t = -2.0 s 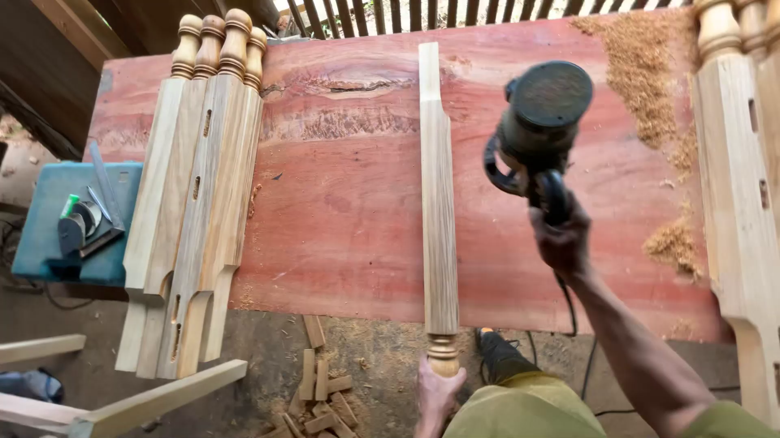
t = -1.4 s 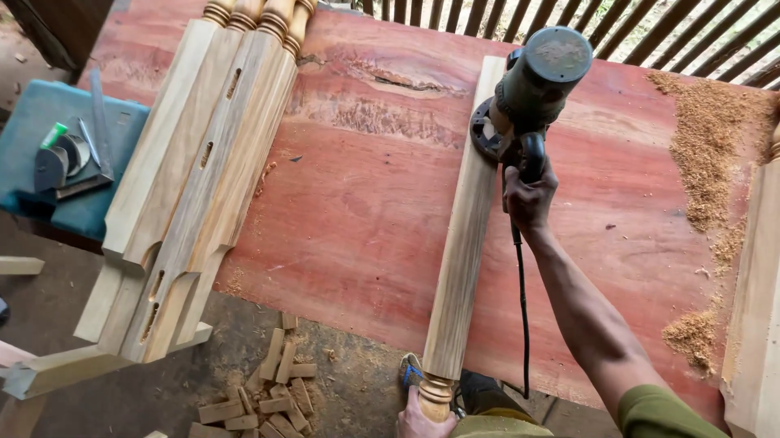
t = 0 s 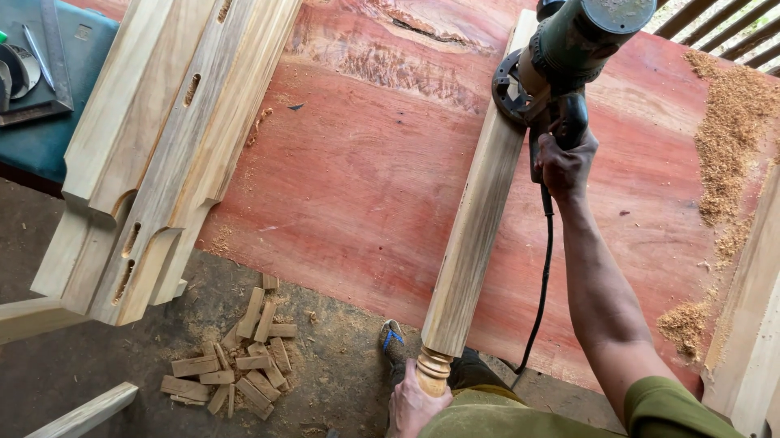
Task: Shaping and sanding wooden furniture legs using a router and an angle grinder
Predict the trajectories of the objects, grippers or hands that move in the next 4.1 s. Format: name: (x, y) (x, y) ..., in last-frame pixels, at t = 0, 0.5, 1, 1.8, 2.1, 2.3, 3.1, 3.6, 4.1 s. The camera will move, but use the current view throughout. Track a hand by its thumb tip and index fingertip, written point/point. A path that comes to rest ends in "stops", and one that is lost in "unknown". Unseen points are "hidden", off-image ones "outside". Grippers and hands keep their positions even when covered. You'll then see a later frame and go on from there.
green corded wood router: (561, 61) (561, 78) (560, 95) (539, 165) (533, 194) (528, 218) (505, 304) (492, 358) (485, 393)
wooden furniture leg with turned end: (475, 219) (475, 219) (475, 222) (471, 252) (468, 262) (467, 270) (448, 299) (439, 312) (436, 322)
left hand: (450, 388)/(421, 369) (450, 389)/(420, 368) (448, 389)/(424, 372) (458, 403)/(426, 372) (428, 395)/(430, 387) (418, 409)/(431, 413) (421, 414)/(434, 417) (416, 421)/(429, 416) (412, 424)/(425, 413)
right hand: (544, 137)/(553, 138) (544, 150)/(552, 153) (532, 168)/(542, 172) (510, 219)/(517, 222) (502, 249)/(507, 249) (496, 271)/(502, 272) (471, 352)/(474, 349) (455, 400)/(459, 400) outside/(450, 437)

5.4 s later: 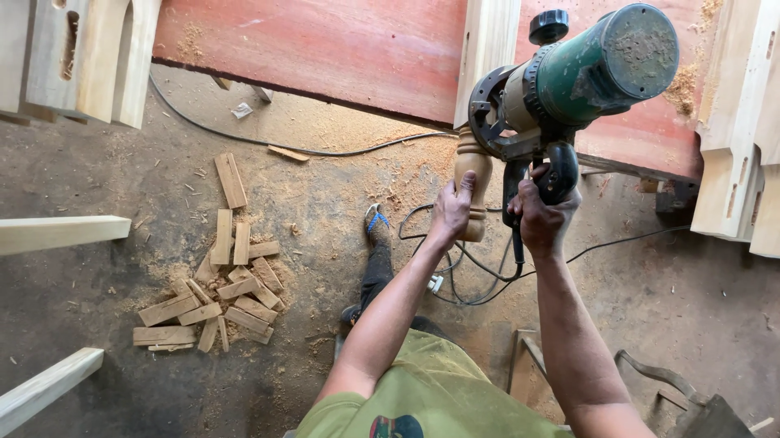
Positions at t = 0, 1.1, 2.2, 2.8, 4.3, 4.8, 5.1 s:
green corded wood router: (558, 94) (561, 34) outside outside outside outside outside
wooden furniture leg with turned end: (487, 51) (492, 35) outside outside outside outside outside
left hand: (479, 169)/(475, 188) (480, 165)/(478, 180) (503, 50)/(465, 34) (526, 35)/(478, 4) (516, 60)/outside stops
right hand: (523, 180)/(528, 176) (532, 116)/(536, 110) (543, 39)/(547, 31) outside outside outside outside

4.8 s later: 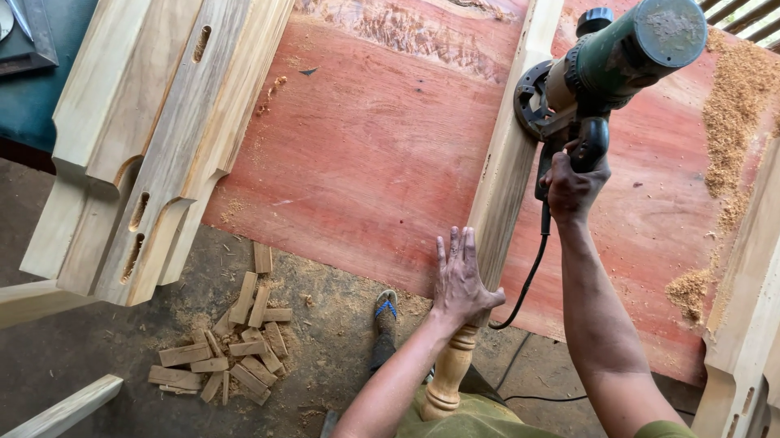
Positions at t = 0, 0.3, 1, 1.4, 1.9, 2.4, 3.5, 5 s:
green corded wood router: (595, 75) (598, 68) (602, 58) (602, 51) (597, 51) (591, 45) (639, 31) (771, 284)
left hand: (499, 291)/(473, 228) (498, 291)/(473, 228) (499, 292)/(473, 228) (501, 293)/(470, 229) (499, 292)/(470, 227) (500, 293)/(469, 228) (504, 296)/(478, 233) (421, 323)/(381, 269)
right hand: (559, 154)/(562, 148) (561, 148)/(565, 141) (566, 137)/(571, 130) (572, 132)/(579, 129) (565, 127)/(573, 127) (560, 120)/(568, 119) (604, 105)/(610, 101) (734, 343)/(740, 328)

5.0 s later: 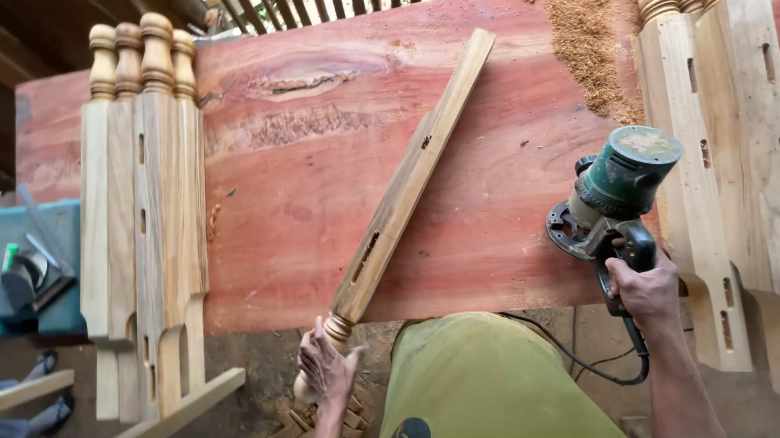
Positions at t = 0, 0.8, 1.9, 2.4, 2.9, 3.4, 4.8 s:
green corded wood router: (615, 197) (613, 205) (619, 192) (596, 207) (494, 96) (447, 21) (444, 39)
wooden furniture leg with turned end: (397, 209) (397, 98) (438, 191) (440, 204) (432, 186) (431, 172) (427, 176)
left hand: (372, 348)/(317, 320) (351, 204)/(324, 162) (434, 169)/(460, 179) (448, 322)/(482, 311) (440, 232)/(419, 214) (438, 230)/(418, 214) (434, 228)/(418, 210)
right hand: (610, 261)/(612, 245) (604, 257)/(606, 255) (617, 251)/(624, 240) (583, 268)/(591, 258) (479, 165)/(484, 156) (447, 85)/(449, 79) (452, 99)/(452, 93)

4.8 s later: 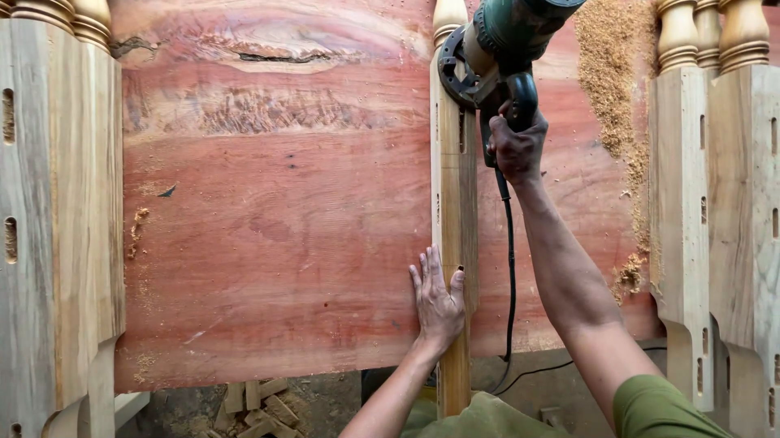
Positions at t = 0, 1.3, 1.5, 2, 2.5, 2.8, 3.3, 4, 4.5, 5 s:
green corded wood router: (502, 43) (506, 186) (508, 201) (510, 238) (509, 261) (510, 267) (512, 270) (508, 276) (508, 272) (508, 250)
wooden furniture leg with turned end: (453, 207) (449, 242) (448, 241) (446, 247) stops
left hand: (461, 273)/(435, 245) (445, 283)/(430, 255) (447, 302)/(431, 271) (445, 309)/(431, 277) stops
right hand: (494, 118)/(497, 112) (487, 253)/(488, 250) (486, 272)/(489, 268) (485, 309)/(490, 306) (482, 330)/(489, 327) (483, 336)/(490, 333) (483, 341)/(490, 338) (482, 346)/(489, 343) (479, 341)/(486, 338) (484, 320)/(490, 316)

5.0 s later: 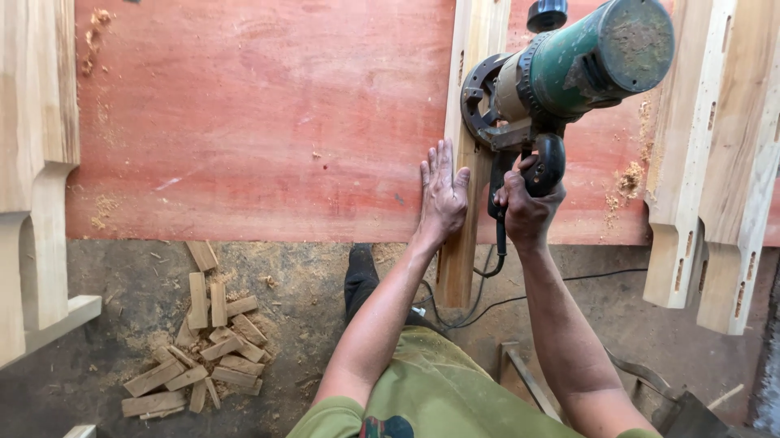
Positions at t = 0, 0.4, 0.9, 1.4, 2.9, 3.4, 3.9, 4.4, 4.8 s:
green corded wood router: (553, 82) (556, 54) (560, 16) outside outside outside outside outside (688, 6)
wooden furniture leg with turned end: (470, 97) (478, 89) (480, 85) (480, 82) hidden (481, 72) (480, 77) (486, 69) (497, 71)
right hand: (510, 171)/(518, 165) (515, 146)/(522, 141) (521, 116)/(526, 108) (526, 82)/(531, 75) outside outside outside outside (667, 87)/(675, 72)

